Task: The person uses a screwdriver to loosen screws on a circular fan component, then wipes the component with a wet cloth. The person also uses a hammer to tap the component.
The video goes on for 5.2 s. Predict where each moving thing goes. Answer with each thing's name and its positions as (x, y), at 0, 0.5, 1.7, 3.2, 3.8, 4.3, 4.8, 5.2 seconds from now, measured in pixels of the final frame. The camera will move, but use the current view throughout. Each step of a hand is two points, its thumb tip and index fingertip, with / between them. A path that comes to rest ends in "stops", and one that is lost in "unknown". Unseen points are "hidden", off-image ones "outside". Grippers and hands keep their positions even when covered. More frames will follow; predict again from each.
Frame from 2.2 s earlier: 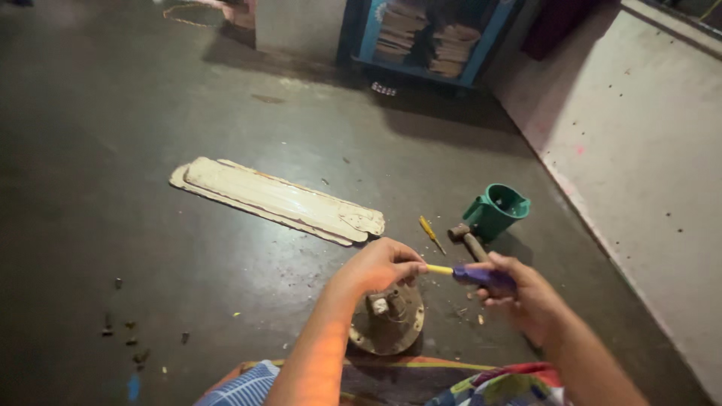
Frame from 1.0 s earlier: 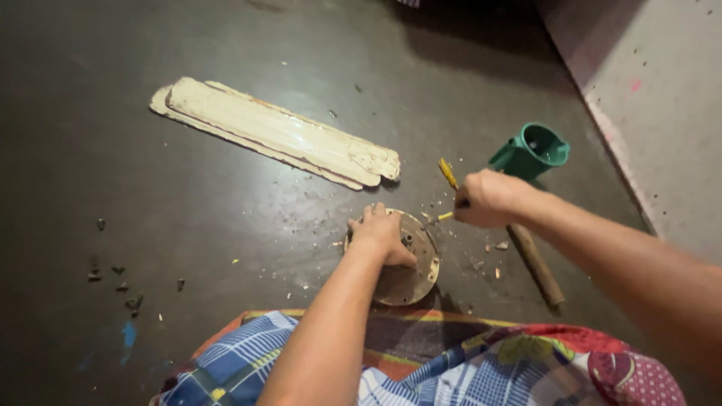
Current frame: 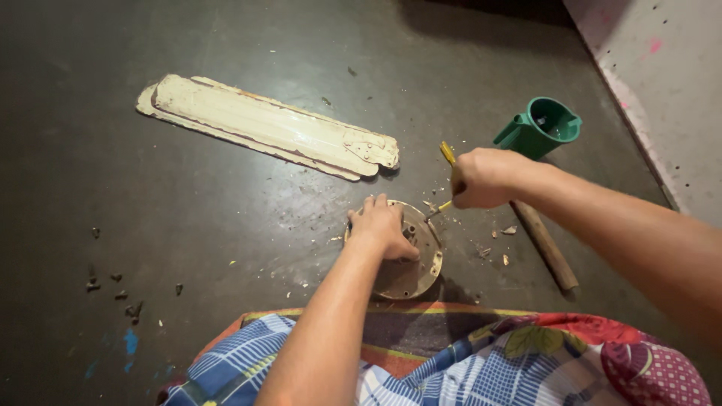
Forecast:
right hand: (459, 204)/(462, 199) (449, 200)/(474, 190) (460, 206)/(463, 204) (454, 210)/(454, 202) (456, 203)/(470, 197) (462, 213)/(466, 209) (449, 199)/(472, 193) (460, 207)/(460, 195)

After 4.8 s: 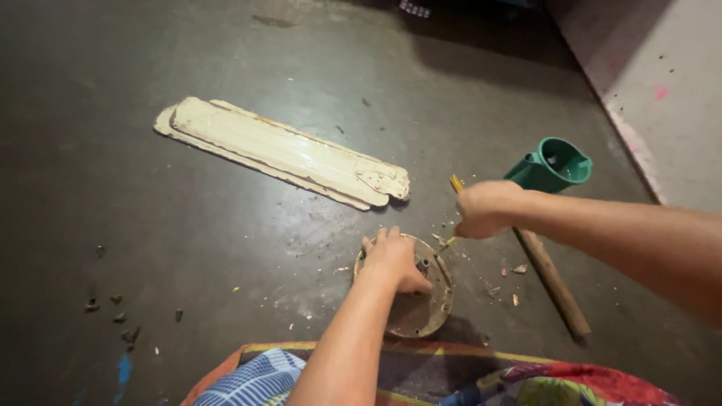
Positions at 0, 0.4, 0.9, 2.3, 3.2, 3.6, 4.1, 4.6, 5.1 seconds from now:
purple-handled screwdriver with yellow shaft: (458, 235) (463, 242) (472, 239) (469, 239) (465, 236) (467, 253) (473, 241) (475, 251) (471, 251)
right hand: (462, 237)/(484, 233) (473, 246)/(473, 234) (478, 250)/(486, 239) (480, 244)/(475, 232) (475, 239)/(472, 230) (485, 263)/(479, 252) (484, 249)/(485, 240) (485, 259)/(487, 247) (484, 257)/(482, 246)

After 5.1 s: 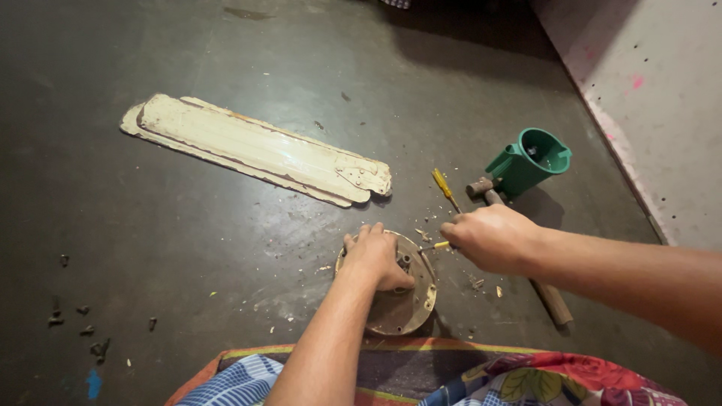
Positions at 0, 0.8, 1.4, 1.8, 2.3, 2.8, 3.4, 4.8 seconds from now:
purple-handled screwdriver with yellow shaft: (451, 244) (444, 230) (456, 231) (443, 230) (457, 238) (449, 233) (465, 220) (467, 224)
left hand: (409, 287)/(390, 239) (412, 289)/(391, 240) (412, 289)/(388, 240) (415, 289)/(391, 238) (413, 288)/(392, 243) (414, 287)/(393, 240) (409, 289)/(388, 235) (389, 204)/(384, 209)
right hand: (464, 249)/(461, 238) (439, 224)/(453, 226) (461, 232)/(483, 232) (443, 232)/(451, 225) (461, 237)/(476, 243) (460, 238)/(445, 229) (491, 211)/(494, 200) (466, 210)/(476, 193)

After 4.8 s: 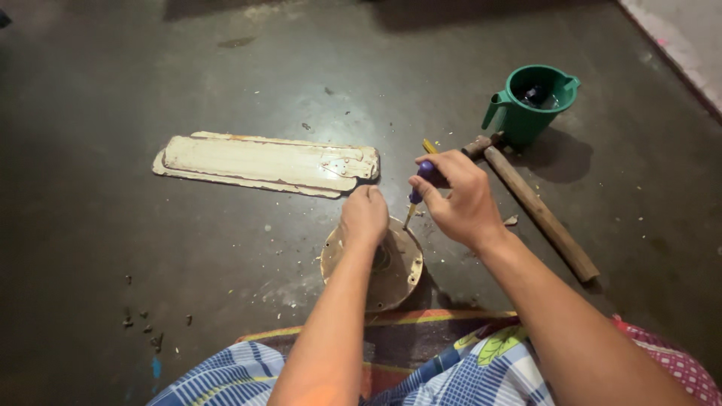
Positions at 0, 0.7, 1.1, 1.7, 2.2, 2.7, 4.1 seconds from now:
left hand: (372, 188)/(375, 193) (383, 196)/(381, 208) (388, 195)/(385, 209) (419, 212)/(421, 193) (420, 212)/(416, 203) (423, 213)/(418, 201) (422, 213)/(412, 207)
right hand: (413, 181)/(420, 162) (411, 184)/(421, 166) (409, 195)/(416, 178) (429, 184)/(421, 161) (418, 184)/(417, 165) (425, 184)/(416, 161) (411, 179)/(413, 163)

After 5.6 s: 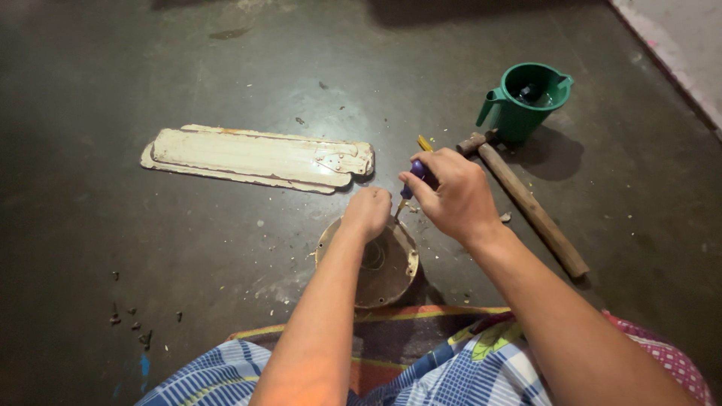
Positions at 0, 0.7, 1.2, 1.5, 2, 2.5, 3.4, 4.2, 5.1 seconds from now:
left hand: (383, 192)/(385, 204) (383, 190)/(385, 201) (383, 189)/(385, 202) (383, 190)/(385, 202) (389, 192)/(388, 206) (389, 193)/(401, 189) (395, 203)/(392, 188) (400, 210)/(398, 195) (404, 210)/(398, 200)
right hand: (404, 178)/(417, 163) (402, 178)/(414, 163) (402, 178)/(413, 163) (404, 178)/(415, 163) (393, 186)/(403, 169) (400, 189)/(404, 169) (384, 187)/(390, 167) (408, 178)/(401, 157) (397, 182)/(401, 164)

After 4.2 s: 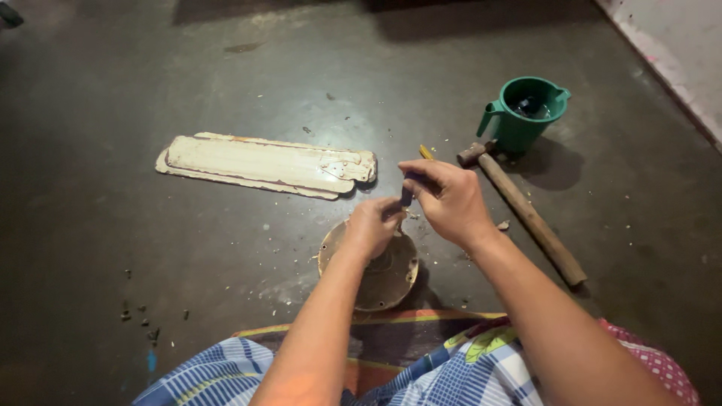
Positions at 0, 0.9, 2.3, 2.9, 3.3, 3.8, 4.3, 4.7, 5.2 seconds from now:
left hand: (404, 216)/(403, 202) (408, 216)/(402, 206) (392, 221)/(398, 220) (393, 221)/(399, 219) (397, 218)/(402, 199) (404, 220)/(404, 209) (405, 220)/(404, 207) (405, 221)/(403, 211) (405, 221)/(403, 213)
right hand: (411, 185)/(404, 165) (401, 188)/(404, 171) (395, 188)/(416, 184) (398, 189)/(419, 185) (405, 201)/(406, 187) (394, 197)/(396, 177) (408, 188)/(399, 168) (403, 188)/(400, 174) (393, 192)/(396, 177)

